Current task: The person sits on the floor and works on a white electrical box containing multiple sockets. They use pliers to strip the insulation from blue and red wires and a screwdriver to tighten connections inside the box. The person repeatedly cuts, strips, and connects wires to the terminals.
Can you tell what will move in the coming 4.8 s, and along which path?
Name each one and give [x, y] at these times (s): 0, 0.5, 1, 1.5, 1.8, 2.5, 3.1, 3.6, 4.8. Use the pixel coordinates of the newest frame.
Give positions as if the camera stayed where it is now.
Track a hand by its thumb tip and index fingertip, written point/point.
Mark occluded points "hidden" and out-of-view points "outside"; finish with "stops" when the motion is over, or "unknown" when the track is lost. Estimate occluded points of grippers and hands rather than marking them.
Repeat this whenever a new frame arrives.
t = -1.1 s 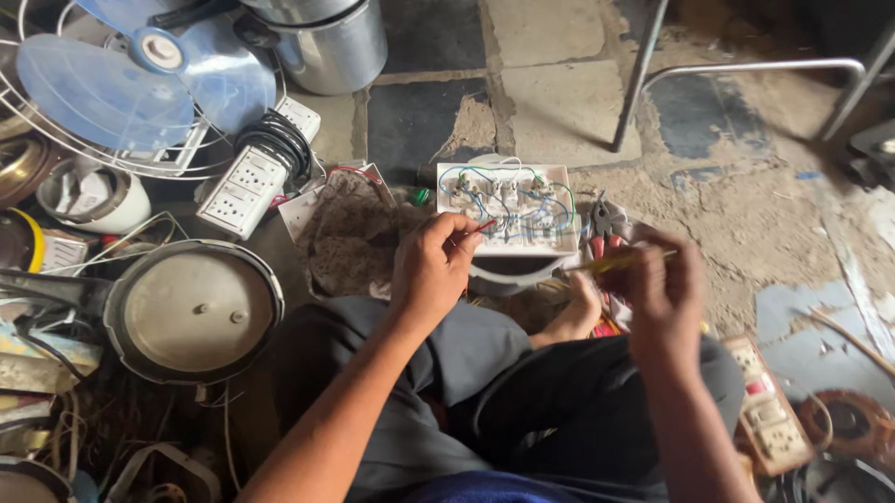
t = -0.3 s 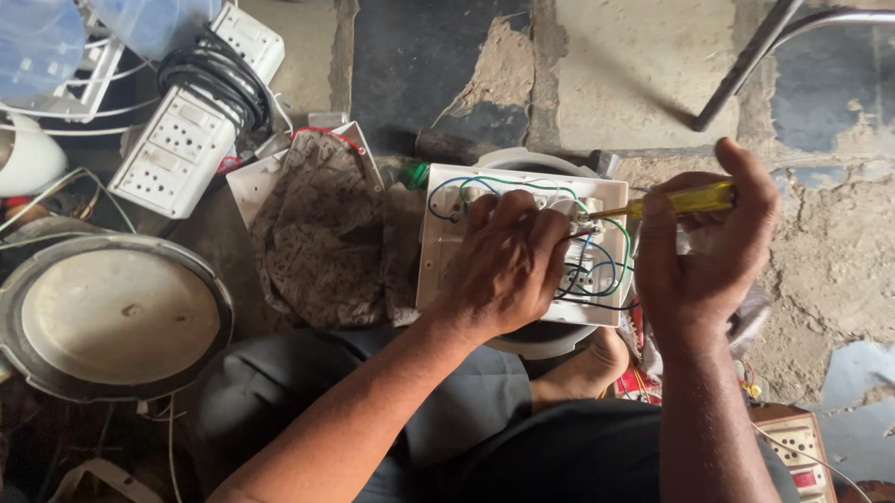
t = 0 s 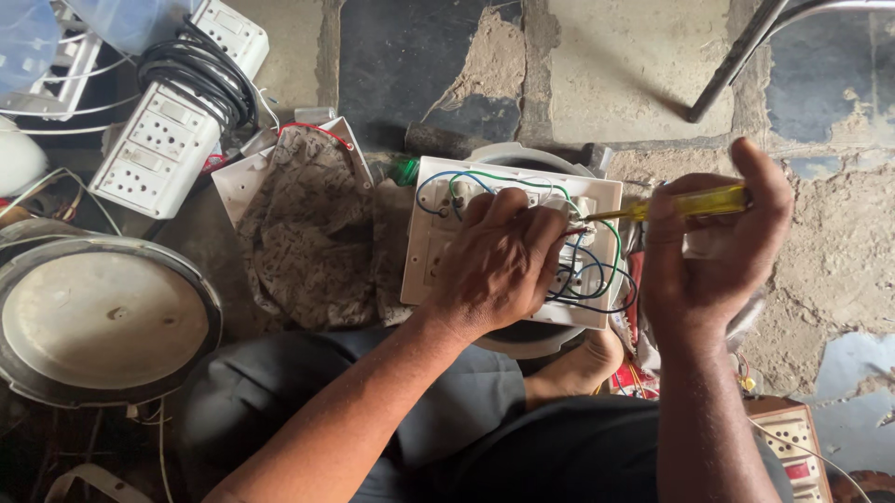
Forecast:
white electrical socket box: [512, 243] [514, 250] [524, 248] [550, 253] stops
yellow-handled screwdriver: [668, 207] [738, 220] [880, 248] [845, 302] [827, 330] [793, 382] [608, 228] [661, 245] [656, 291]
short red wire: [572, 232] [579, 250] [555, 251] [529, 253] [514, 239] [506, 144] [500, 150] [555, 211] [588, 224]
left hand: [564, 240]/[557, 224] [559, 255]/[566, 239] [564, 249]/[565, 236] [523, 256]/[518, 247] [512, 244]/[503, 241] [504, 152]/[495, 154] [500, 157]/[491, 156] [553, 207]/[552, 200] [581, 231]/[576, 227]
right hand: [667, 205]/[737, 169] [744, 197]/[821, 155] [841, 203]/[827, 221] [721, 342]/[733, 344] [627, 392]/[629, 377] [756, 353]/[759, 330] [582, 228]/[577, 192] [622, 235]/[631, 221] [611, 258]/[628, 229]

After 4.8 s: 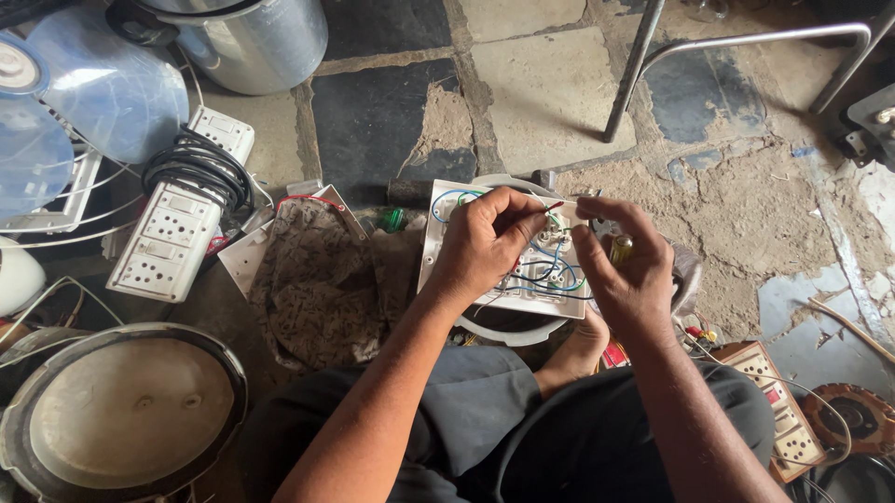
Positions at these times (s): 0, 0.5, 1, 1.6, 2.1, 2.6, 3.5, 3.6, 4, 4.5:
yellow-handled screwdriver: [620, 249] [575, 288] [609, 255] [610, 220] [603, 221] [595, 207] [587, 208] [585, 207] [600, 230] [603, 244]
short red wire: [548, 210] [527, 195] [523, 208] [544, 204] [535, 219] [533, 205] [531, 203] [530, 203] [532, 224] [541, 223]
left hand: [545, 216]/[539, 215] [530, 195]/[521, 194] [522, 191]/[516, 188] [542, 212]/[540, 215] [546, 219]/[539, 221] [537, 214]/[531, 213] [530, 209]/[523, 204] [529, 207]/[521, 201] [520, 226]/[514, 219] [533, 223]/[526, 215]
right hand: [576, 232]/[582, 205] [540, 270]/[548, 244] [574, 229]/[576, 226] [562, 205]/[561, 193] [564, 215]/[568, 205] [552, 200]/[557, 191] [546, 206]/[553, 195] [545, 207]/[553, 196] [556, 240]/[562, 201] [565, 232]/[566, 215]

